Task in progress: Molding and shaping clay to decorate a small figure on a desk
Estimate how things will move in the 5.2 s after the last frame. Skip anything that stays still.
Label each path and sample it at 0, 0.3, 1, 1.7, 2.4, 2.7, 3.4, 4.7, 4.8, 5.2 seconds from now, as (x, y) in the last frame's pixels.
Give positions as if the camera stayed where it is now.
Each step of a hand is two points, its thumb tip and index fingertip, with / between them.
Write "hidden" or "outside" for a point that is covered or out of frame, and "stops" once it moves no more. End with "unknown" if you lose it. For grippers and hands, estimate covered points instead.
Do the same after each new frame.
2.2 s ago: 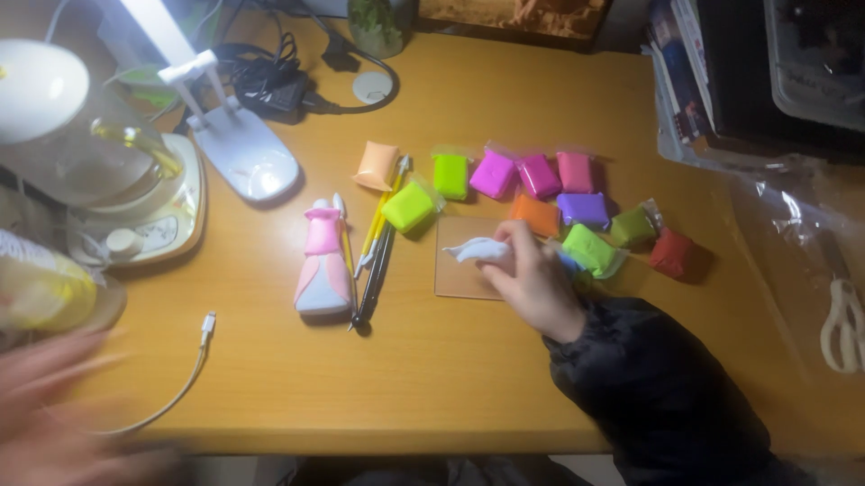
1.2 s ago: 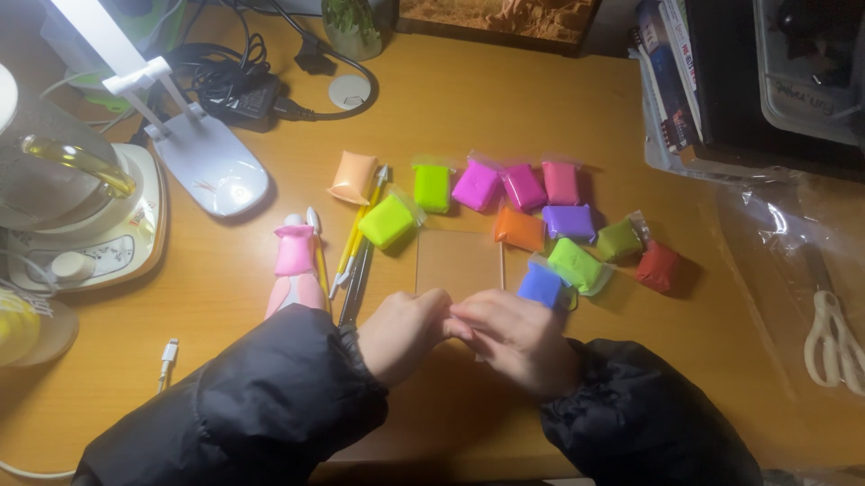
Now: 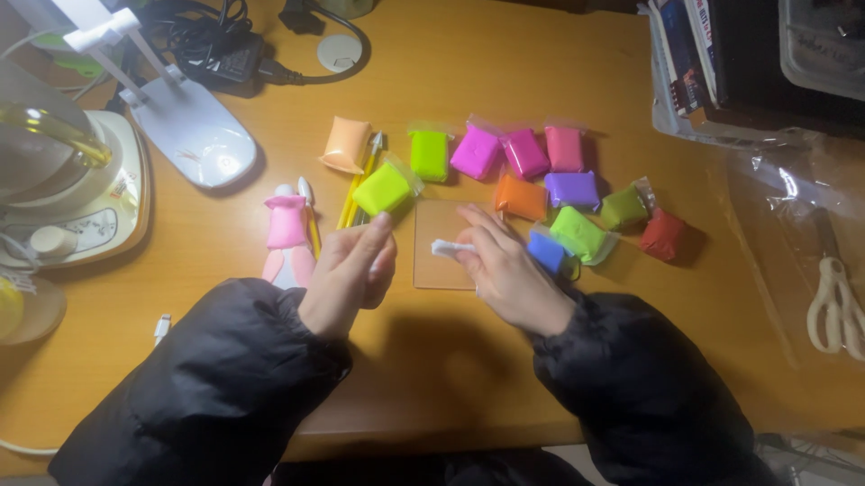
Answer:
large white clay lump: (457, 250) (454, 299) (435, 241) (459, 232) stops
clear square acrylic plate: (457, 244) (426, 304) (424, 322) stops
thin white clay strip: hidden hidden hidden hidden hidden (457, 288) (453, 304) (441, 295) (442, 297) (441, 302)
left hand: (384, 214)/(387, 271) (388, 216)/(392, 272) (366, 228)/(373, 303) (375, 228)/(419, 186) (435, 267)/(443, 234) (450, 311)/(438, 307) (456, 336)/(453, 285) (439, 311)/(438, 287) (440, 311)/(441, 290) (444, 311)/(447, 294)
right hand: (458, 251)/(459, 244) (457, 298)/(452, 295) (439, 241)/(442, 225) (471, 298)/(453, 197) (508, 224)/(505, 294) (440, 294)/(425, 265) (454, 315)/(457, 293) (444, 315)/(445, 277) (445, 309)/(444, 287) (449, 305)/(439, 287)

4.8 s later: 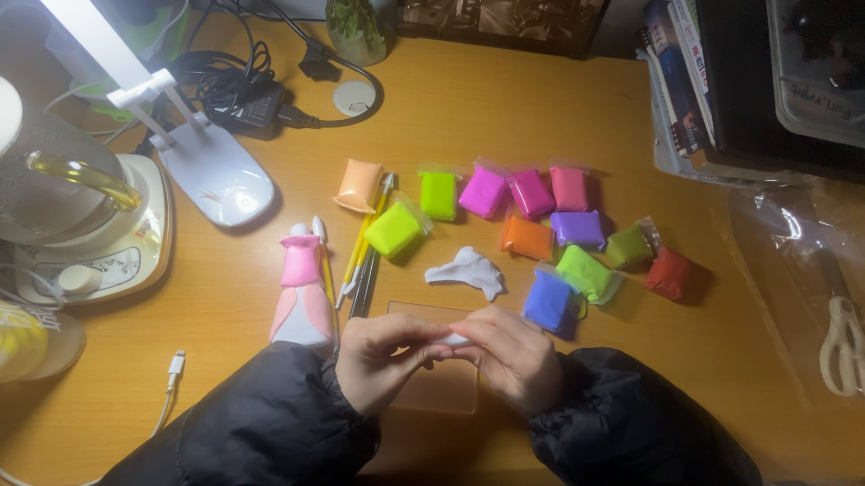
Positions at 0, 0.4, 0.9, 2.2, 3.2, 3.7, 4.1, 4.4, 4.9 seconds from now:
thin white clay strip: (451, 339) (450, 344) (449, 336) (432, 327) (435, 365) (454, 371) (448, 372) (433, 353) (412, 345)
left hand: (449, 353)/(450, 332) (453, 352)/(456, 335) (451, 352)/(453, 328) (438, 311)/(432, 246) (415, 433)/(410, 375) (431, 378)/(430, 372) (444, 387)/(438, 348) (414, 362)/(409, 364) (387, 360)/(382, 364)
right hand: (454, 351)/(453, 329) (458, 347)/(449, 329) (459, 345)/(455, 323) (360, 384)/(355, 342) (438, 382)/(430, 333) (460, 378)/(464, 368) (463, 380)/(464, 365) (464, 373)/(468, 327) (445, 431)/(436, 338)

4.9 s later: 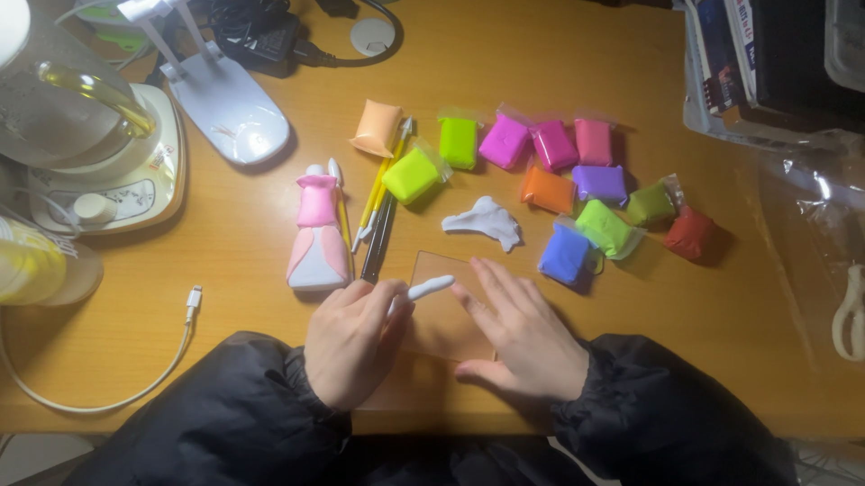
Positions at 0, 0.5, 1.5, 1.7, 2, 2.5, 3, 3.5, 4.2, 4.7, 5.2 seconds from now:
clear square acrylic plate: (453, 306) (518, 340) (459, 310) (459, 306) (464, 311) (492, 300) (587, 323) (623, 317) (620, 313) (600, 317) (602, 316)
thin white clay strip: (430, 286) (448, 295) (458, 305) (449, 310) (452, 309) (430, 332) hidden hidden hidden hidden hidden
short white clay piece: hidden hidden hidden hidden (475, 292) (461, 298) (538, 323) (532, 320) stops
left hand: (405, 300)/(399, 304) (435, 308)/(413, 326) (438, 316)/(435, 342) (438, 313)/(431, 343) (438, 310)/(431, 338) (424, 336)/(411, 348) (467, 318)/(442, 332) (496, 324)/(455, 329) (470, 319)/(472, 326) (496, 335)/(465, 331) (474, 326)/(480, 310)
right hand: (457, 375)/(453, 283) (550, 380)/(541, 345) (461, 330)/(478, 309) (462, 323)/(476, 299) (472, 331)/(484, 295) (508, 319)/(516, 287) (608, 335)/(613, 319) (643, 334)/(656, 316) (643, 329)/(654, 312) (624, 333)/(637, 317) (626, 334)/(638, 317)

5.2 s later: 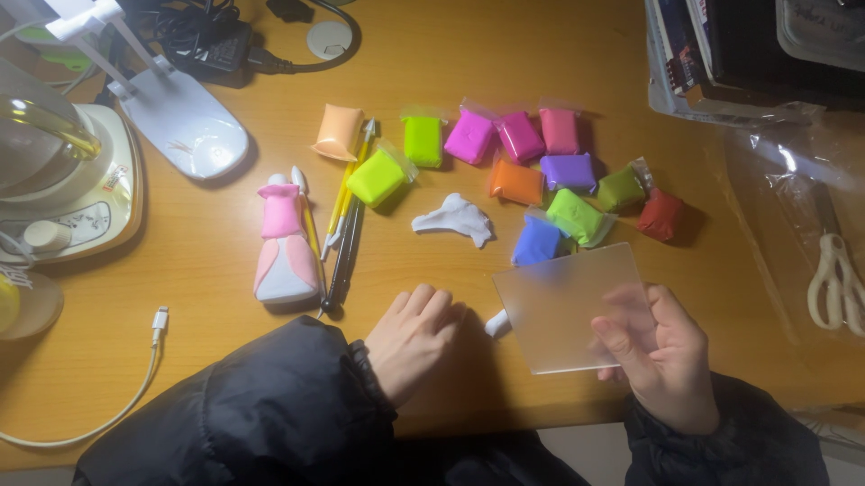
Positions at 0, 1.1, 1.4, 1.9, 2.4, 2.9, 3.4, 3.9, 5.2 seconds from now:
clear square acrylic plate: (574, 308) (540, 289) (436, 300) (376, 325) (411, 319) (409, 326) (411, 325) (408, 310) (400, 310)
thin white clay strip: hidden (438, 278) (438, 278) (428, 294) (426, 298) (428, 307) (427, 310) (425, 304) (429, 298)
left hand: (450, 327)/(456, 310) (414, 309)/(406, 288) (413, 314)/(422, 306) (352, 344)/(363, 338) (410, 329)/(407, 334) (401, 357)/(378, 307) (412, 382)/(424, 346) (414, 360)/(421, 329) (362, 378)/(385, 328)
right hand: (600, 324)/(611, 306) (588, 291)/(577, 277) (513, 279)/(470, 273) (442, 295)/(447, 287) (447, 399)/(447, 339) (463, 368)/(438, 340) (453, 369)/(433, 342) (449, 352)/(429, 324) (483, 339)/(450, 314)

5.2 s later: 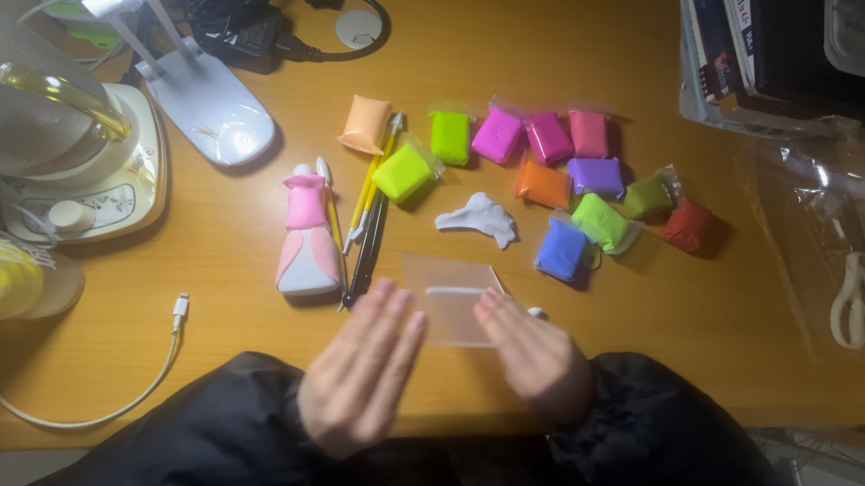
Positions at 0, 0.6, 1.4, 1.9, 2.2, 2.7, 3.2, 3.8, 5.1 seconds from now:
clear square acrylic plate: (457, 301) (474, 345) (476, 299) (410, 312) (416, 301) stops
thin white clay strip: (454, 292) (484, 303) (461, 286) (481, 301) (486, 303) (512, 326) (510, 336) (479, 330) (466, 317)
left hand: (398, 369)/(420, 319) (501, 354)/(434, 343) (447, 308)/(425, 333) (449, 333)/(452, 357) (462, 334)/(463, 357) (499, 353)/(489, 352) (495, 351)/(500, 298) (483, 348)/(483, 317) (478, 338)/(469, 317)
right hand: (513, 335)/(479, 309) (524, 352)/(515, 324) (517, 327)/(518, 296) (477, 338)/(481, 282) (486, 347)/(481, 292) (499, 338)/(481, 336) (505, 351)/(482, 342) (477, 358)/(477, 362) (469, 363)/(471, 325)

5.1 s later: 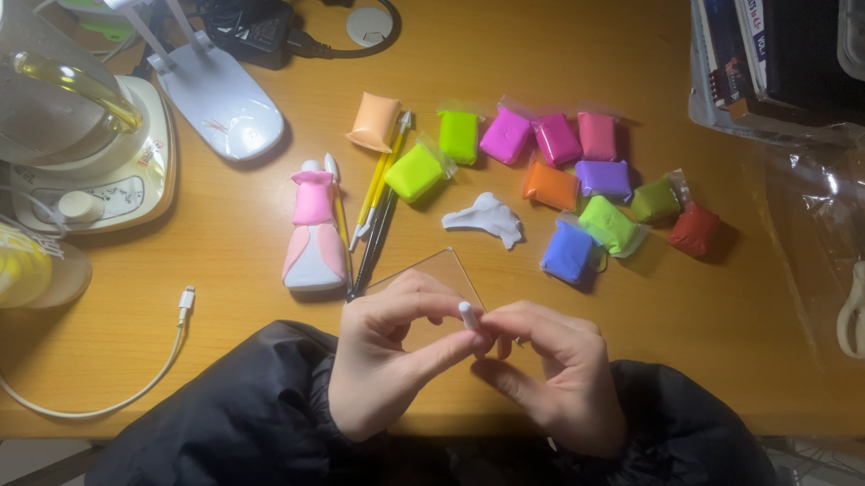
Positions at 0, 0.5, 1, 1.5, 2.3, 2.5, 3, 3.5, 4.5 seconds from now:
thin white clay strip: (470, 319) (459, 312) (456, 314) (456, 324) (470, 328) (477, 333) (477, 291) (487, 274) (510, 291)
left hand: (483, 339)/(475, 318) (482, 336)/(481, 330) (489, 342)/(486, 332) (478, 339)/(483, 319) (464, 336)/(453, 317) (476, 342)/(466, 323) (415, 291)/(405, 252) (426, 299)/(427, 265) (496, 250)/(509, 246)
right hand: (473, 365)/(475, 326) (476, 352)/(482, 334) (478, 358)/(486, 339) (488, 345)/(493, 338) (503, 347)/(502, 341) (488, 368)/(495, 325) (480, 294)/(480, 288) (509, 287)/(510, 291) (556, 274)/(572, 235)

